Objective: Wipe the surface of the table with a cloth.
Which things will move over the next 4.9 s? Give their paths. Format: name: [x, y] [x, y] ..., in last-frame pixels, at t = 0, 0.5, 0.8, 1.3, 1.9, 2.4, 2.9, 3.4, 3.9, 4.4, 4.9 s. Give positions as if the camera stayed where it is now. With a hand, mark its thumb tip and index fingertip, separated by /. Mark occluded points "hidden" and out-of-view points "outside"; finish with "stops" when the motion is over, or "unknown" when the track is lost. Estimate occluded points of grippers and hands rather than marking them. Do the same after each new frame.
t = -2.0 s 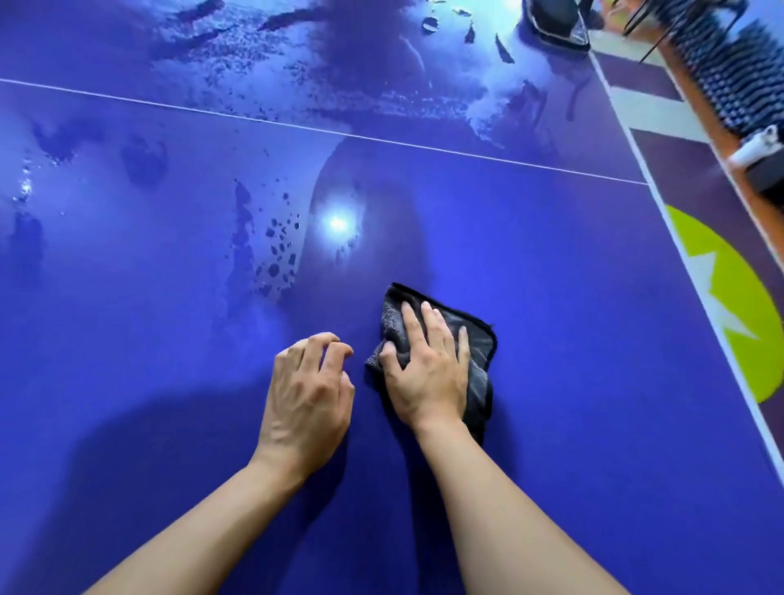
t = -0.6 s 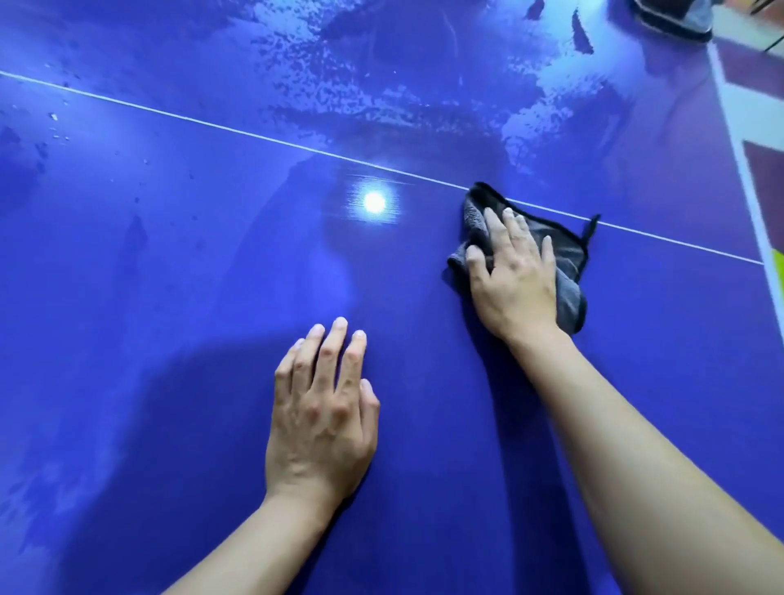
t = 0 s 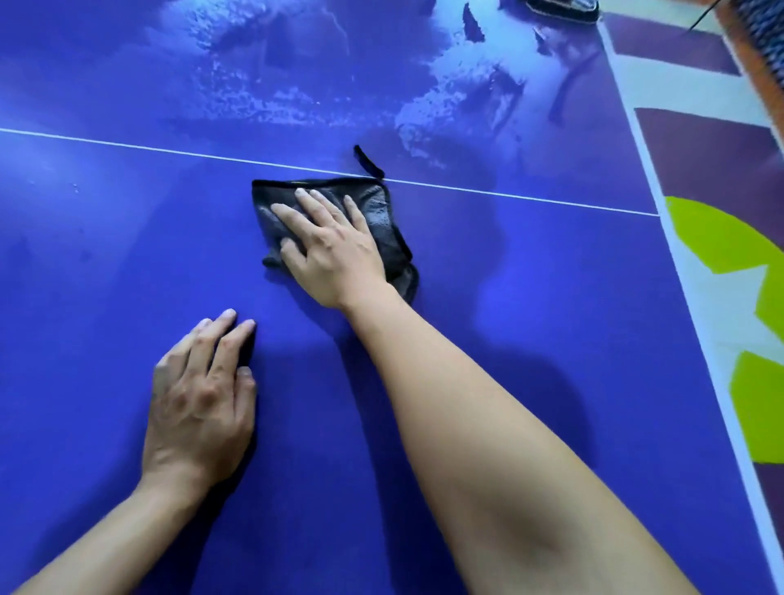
dark gray and yellow cloth: [337, 237] [646, 270] [463, 276] [677, 325] [408, 304] [312, 321] [148, 354] [479, 342] [702, 383] [522, 414] [108, 488]
left hand: [240, 369]/[243, 326] [392, 436]/[373, 380] [413, 455]/[408, 397] [410, 455]/[406, 399] [171, 532]/[169, 467] [165, 547]/[167, 477] [160, 546]/[164, 479] [349, 561]/[358, 489] [428, 563]/[434, 497] outside outside
right hand: [288, 241]/[278, 206] [606, 246]/[618, 223] [416, 275]/[414, 237] [635, 307]/[648, 280] [362, 295]/[369, 259] [261, 332]/[268, 288] [92, 379]/[94, 332] [438, 344]/[443, 302] [667, 372]/[674, 338] [474, 413]/[474, 363] [40, 553]/[24, 492]

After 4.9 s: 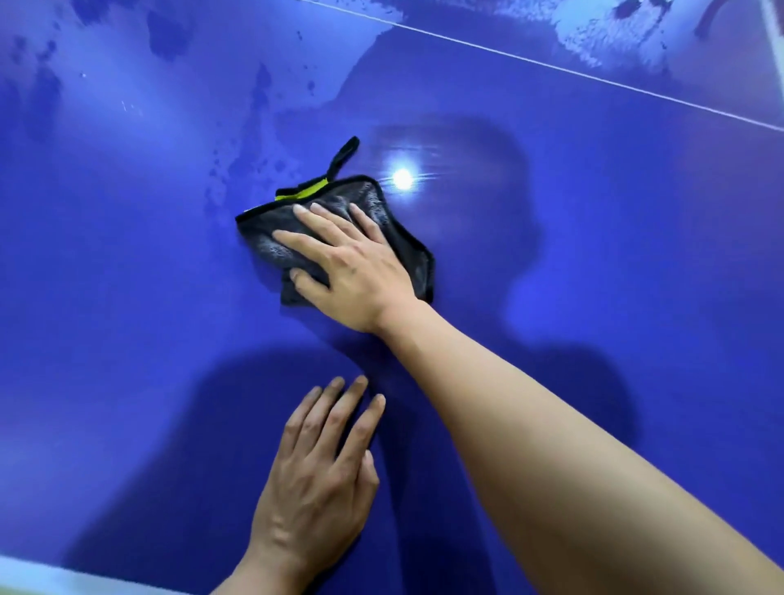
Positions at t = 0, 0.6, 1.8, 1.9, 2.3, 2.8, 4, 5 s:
dark gray and yellow cloth: [338, 243] [629, 333] [535, 387] [443, 380] [320, 415] [315, 439] [570, 580] [457, 389]
left hand: [359, 445]/[374, 397] [430, 459]/[411, 405] [296, 545]/[278, 473] [238, 563]/[224, 487] outside/[154, 545] outside/[143, 546] outside/[488, 545] [451, 572]/[434, 520]
right hand: [298, 271]/[283, 233] [588, 331]/[591, 289] [478, 383]/[501, 331] [383, 382]/[402, 324] [267, 430]/[271, 368] [243, 454]/[263, 387] [515, 589]/[533, 522] [421, 423]/[412, 370]

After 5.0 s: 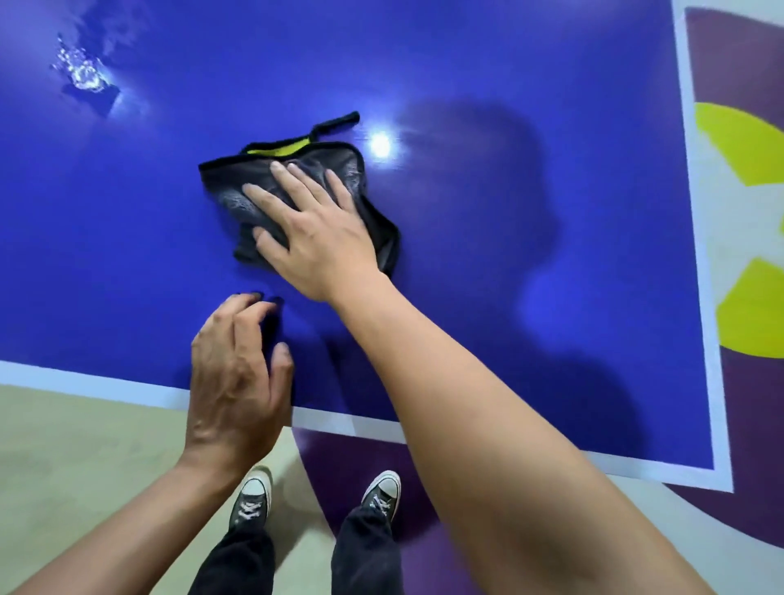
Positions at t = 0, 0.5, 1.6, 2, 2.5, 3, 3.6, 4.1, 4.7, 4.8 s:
dark gray and yellow cloth: [304, 209] [628, 357] [603, 333] [357, 345] outside [103, 131] outside outside [67, 47] [46, 85]
left hand: [278, 342]/[269, 308] [445, 345]/[443, 298] [412, 345]/[414, 299] [102, 395]/[106, 348] outside outside outside outside outside outside
right hand: [264, 233]/[257, 189] [584, 336]/[608, 305] [561, 314]/[579, 283] [311, 333]/[336, 289] outside [46, 127]/[75, 82] outside outside [24, 44]/[44, 12] outside/[20, 45]

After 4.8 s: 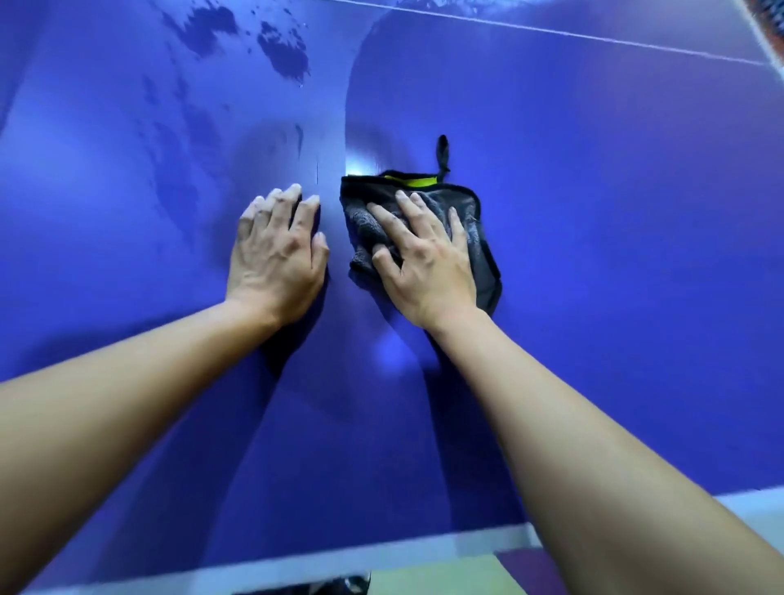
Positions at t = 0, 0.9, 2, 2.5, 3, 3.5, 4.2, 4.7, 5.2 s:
dark gray and yellow cloth: [419, 243] [390, 424] [376, 18] [327, 113] [278, 402] [247, 414] [311, 63] [73, 1] [284, 47]
left hand: [317, 236]/[307, 211] [247, 339]/[255, 331] [250, 112]/[250, 89] [233, 106]/[242, 107] [38, 417]/[38, 365] [34, 443]/[36, 401] [13, 161]/[1, 131] [19, 167]/[4, 133] [21, 167]/[4, 131]
right hand: [382, 248]/[375, 208] [348, 435]/[330, 377] [342, 13]/outside [289, 116]/[285, 89] [220, 413]/[213, 354] [187, 415]/[185, 353] [269, 56]/[283, 31] [12, 2]/outside [240, 41]/[262, 22]

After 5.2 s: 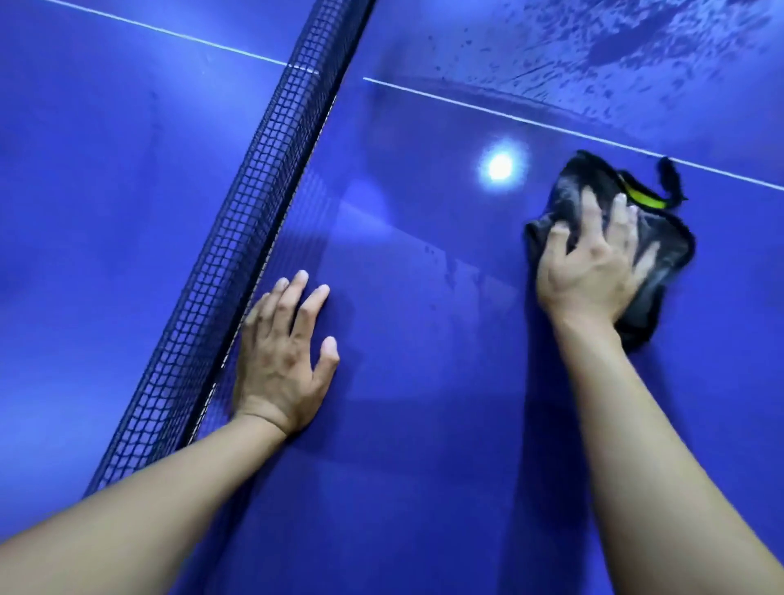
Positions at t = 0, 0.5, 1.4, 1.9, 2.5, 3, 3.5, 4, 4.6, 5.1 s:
dark gray and yellow cloth: [610, 243] [356, 209] [335, 347] [405, 433] outside [194, 587] outside outside outside [724, 489]
left hand: [326, 336]/[316, 288] [329, 338]/[320, 294] outside/[249, 557] outside/[248, 555] outside outside outside outside outside outside/[506, 559]
right hand: [561, 227]/[586, 194] [312, 223]/[310, 184] [293, 362]/[304, 314] [349, 431]/[382, 377] [504, 590]/[547, 534] outside/[132, 563] outside outside outside [673, 466]/[712, 425]

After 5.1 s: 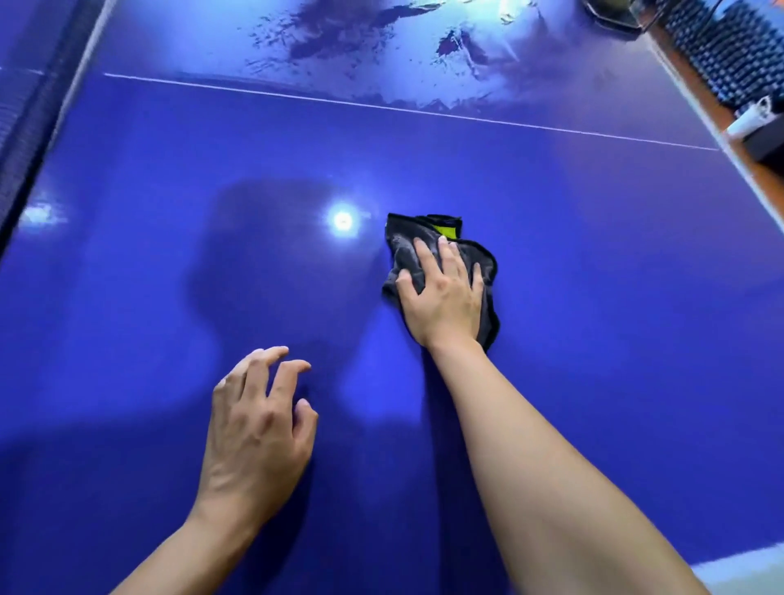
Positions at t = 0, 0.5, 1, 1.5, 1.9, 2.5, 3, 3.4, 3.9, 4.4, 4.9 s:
dark gray and yellow cloth: [442, 277] [503, 164] [403, 140] [121, 112] [240, 118] [551, 176] [347, 176] [86, 203] [304, 200] [544, 247] [337, 255]
left hand: [299, 401]/[299, 372] [363, 249]/[349, 223] [238, 260]/[225, 234] [144, 279]/[138, 252] [236, 259]/[225, 229] [349, 258]/[341, 233] [196, 305]/[182, 271] [126, 335]/[116, 302] [254, 325]/[243, 289] [345, 348]/[331, 307] [139, 449]/[118, 400]
right hand: [406, 273]/[423, 241] [476, 156]/[488, 141] [372, 134]/[385, 116] [66, 116]/[67, 92] [203, 118]/[207, 94] [528, 170]/[540, 157] [312, 179]/[321, 153] [25, 224]/[21, 188] [271, 207]/[274, 174] [519, 244]/[528, 220] [297, 262]/[311, 225]

